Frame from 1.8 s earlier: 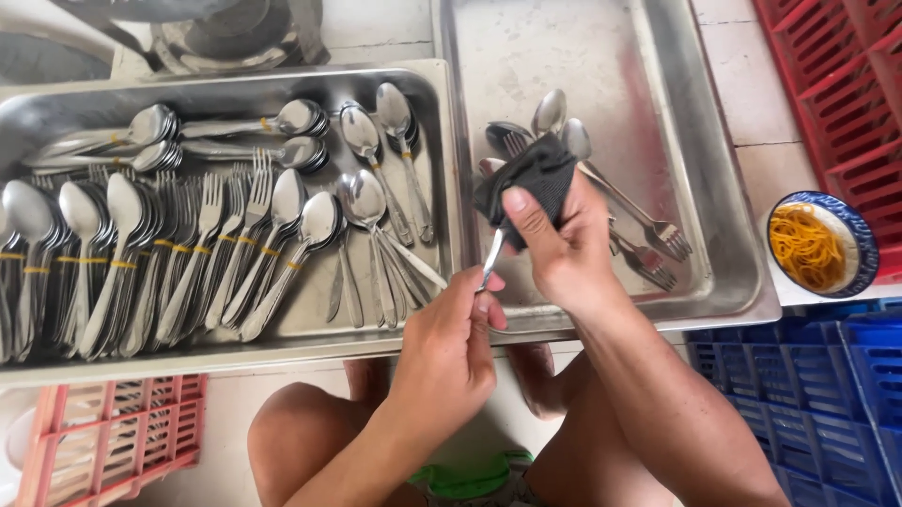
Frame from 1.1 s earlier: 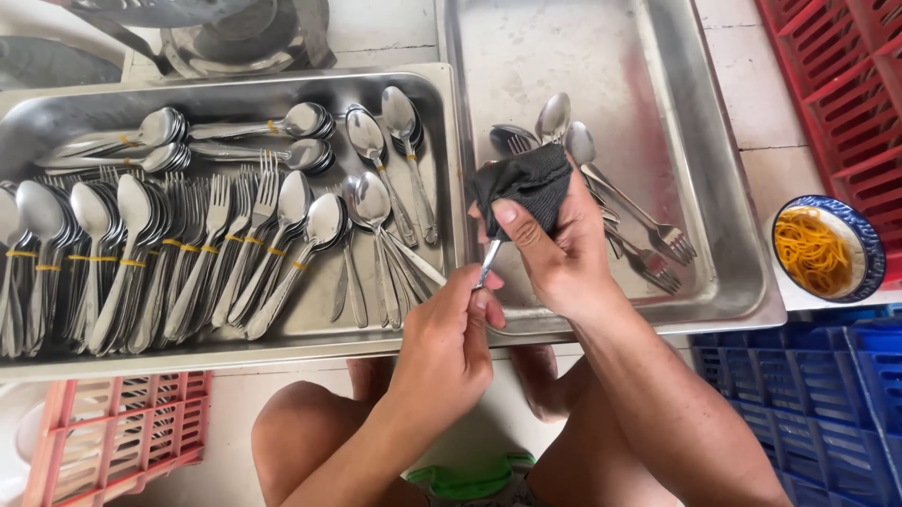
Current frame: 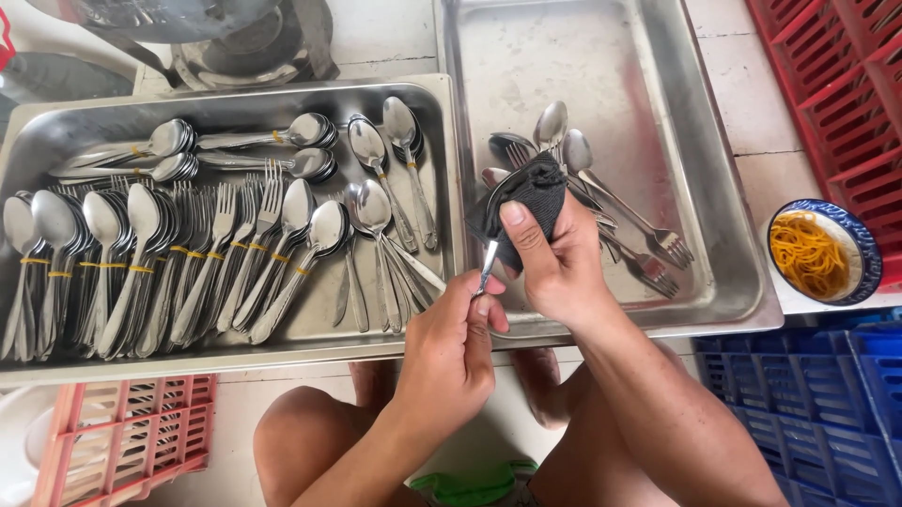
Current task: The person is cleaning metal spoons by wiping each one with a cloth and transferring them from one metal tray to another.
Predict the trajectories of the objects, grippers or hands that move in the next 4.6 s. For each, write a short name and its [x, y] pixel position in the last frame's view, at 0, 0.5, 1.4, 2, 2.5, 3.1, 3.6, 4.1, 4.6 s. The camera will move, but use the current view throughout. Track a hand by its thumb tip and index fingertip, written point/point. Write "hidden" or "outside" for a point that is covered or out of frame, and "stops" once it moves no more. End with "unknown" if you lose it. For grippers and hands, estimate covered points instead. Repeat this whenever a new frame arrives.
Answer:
metal spoon: [490, 255] [495, 256] [500, 259] [501, 261] [494, 261] [495, 258] [472, 256] [479, 262] [483, 262]
dark grey cloth: [527, 201] [528, 195] [540, 185] [543, 181] [530, 192] [588, 161] [559, 183] [522, 197] [540, 197]
left hand: [478, 311]/[498, 293] [479, 307]/[499, 292] [483, 315]/[502, 295] [481, 319]/[503, 298] [474, 314]/[494, 296] [471, 306]/[491, 301] [458, 286]/[463, 291] [451, 288]/[462, 300] [454, 289]/[462, 301]
right hand: [508, 202]/[514, 249] [517, 202]/[509, 195] [528, 183]/[524, 212] [530, 178]/[523, 200] [500, 213]/[521, 182] [587, 167]/[571, 165] [597, 192]/[514, 186] [502, 227]/[515, 204] [524, 186]/[506, 218]

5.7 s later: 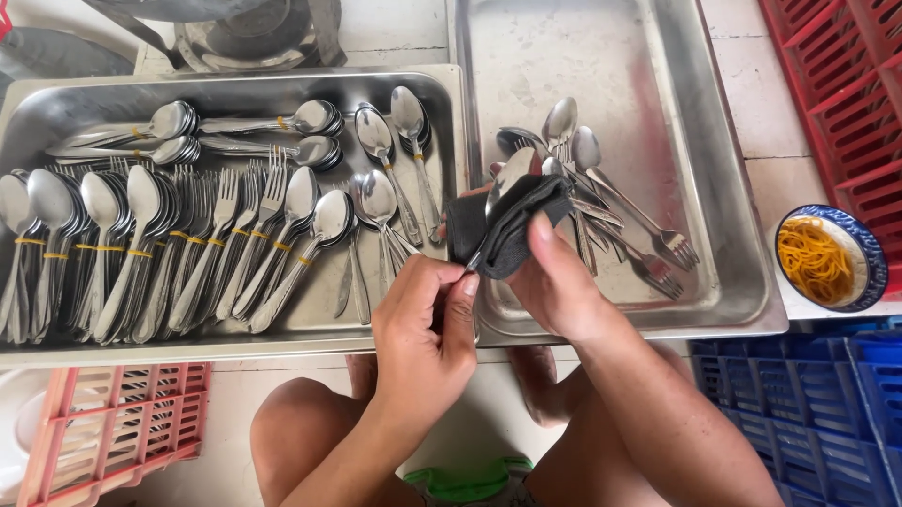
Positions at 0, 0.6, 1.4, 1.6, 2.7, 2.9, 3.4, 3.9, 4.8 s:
metal spoon: [476, 258] [485, 235] [531, 201] [535, 197] [355, 243] [351, 242] [435, 257] [496, 271] [500, 272]
dark grey cloth: [513, 221] [491, 231] [508, 233] [516, 229] [431, 323] [433, 323] [531, 223] [528, 226] [540, 211]
left hand: [466, 277]/[466, 291] [465, 269]/[471, 282] [465, 276]/[478, 290] [467, 279]/[483, 293] [362, 247]/[370, 239] [357, 244]/[364, 241] [431, 277]/[443, 283] [484, 289]/[492, 294] [486, 290]/[483, 308]
right hand: [536, 219]/[458, 209] [477, 214]/[458, 231] [502, 217]/[480, 224] [514, 213]/[487, 223] [419, 328]/[419, 339] [416, 328]/[419, 342] [634, 175]/[505, 192] [588, 225]/[484, 188] [546, 197]/[530, 173]

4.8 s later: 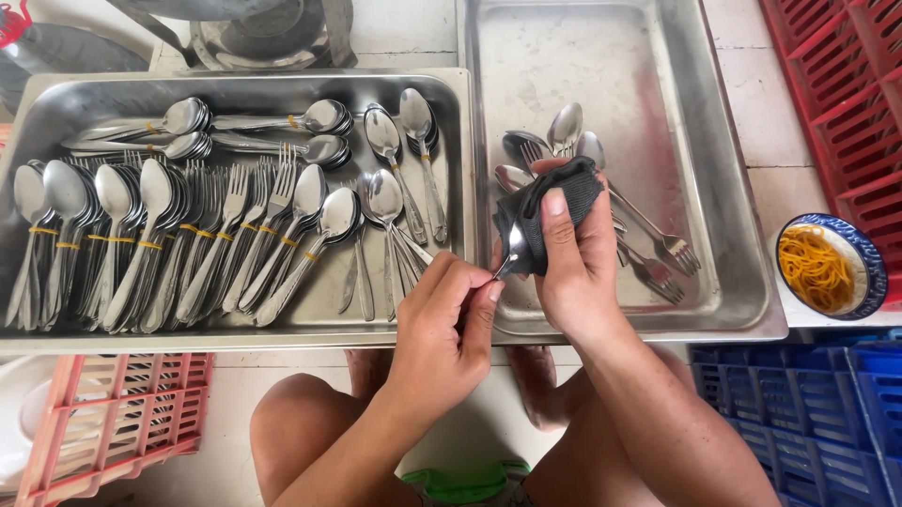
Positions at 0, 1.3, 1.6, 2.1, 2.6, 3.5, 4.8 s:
metal spoon: [505, 268] [486, 270] [504, 277] [496, 270] [493, 271] [487, 266] [486, 277]
dark grey cloth: [545, 208] [523, 220] [549, 211] [531, 215] [529, 225] [529, 217] [515, 229]
left hand: [491, 285]/[487, 302] [472, 275]/[485, 292] [487, 286]/[492, 303] [482, 279]/[485, 299] [481, 280]/[484, 300] [476, 274]/[481, 293] [476, 282]/[471, 306]
right hand: [552, 195]/[536, 172] [519, 215]/[517, 169] [526, 226]/[526, 175] [507, 236]/[523, 163] [522, 244]/[512, 180] [508, 226]/[532, 154] [486, 249]/[498, 172]

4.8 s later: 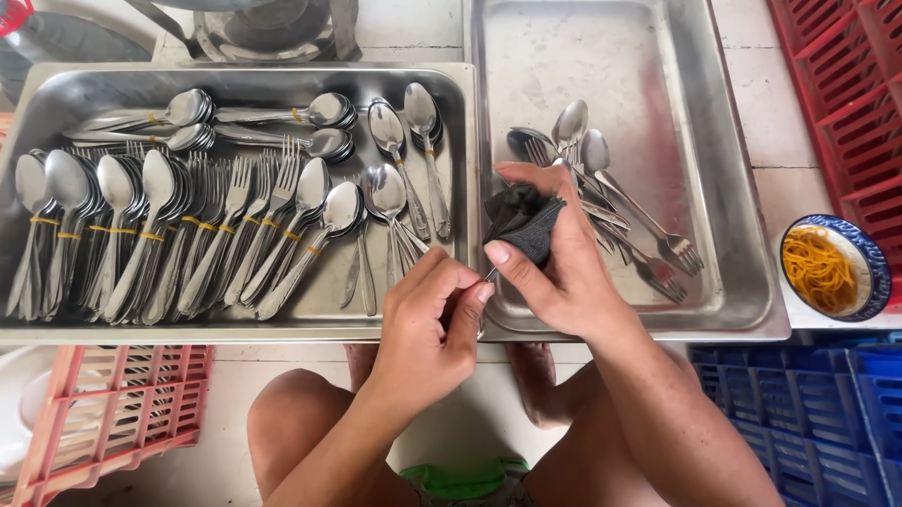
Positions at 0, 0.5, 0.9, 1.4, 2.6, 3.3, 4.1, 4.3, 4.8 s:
dark grey cloth: [521, 225] [567, 198] [538, 209] [526, 214] [516, 234] [541, 211] [542, 220] [538, 216] [534, 218]
left hand: [482, 278]/[476, 302] [479, 277]/[478, 293] [493, 279]/[493, 299] [490, 281]/[485, 300] [482, 279]/[480, 301] [489, 289]/[482, 305] [494, 295]/[476, 314] [486, 296]/[481, 310] [483, 295]/[479, 309]
right hand: [492, 245]/[506, 168] [631, 178]/[544, 160] [526, 255]/[545, 167] [507, 223]/[541, 157] [511, 222]/[504, 222] [506, 217]/[525, 199] [519, 219]/[536, 201] [527, 203]/[530, 209] [514, 209]/[529, 200]

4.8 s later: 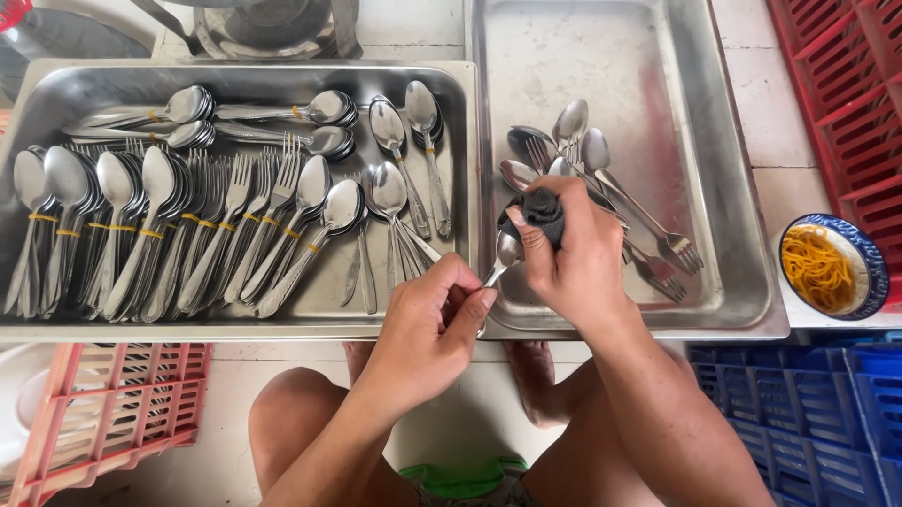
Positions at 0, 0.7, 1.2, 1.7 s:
right hand: [516, 208]/[531, 198] [496, 208]/[508, 200] [511, 204]/[525, 199] [523, 201]/[539, 186]

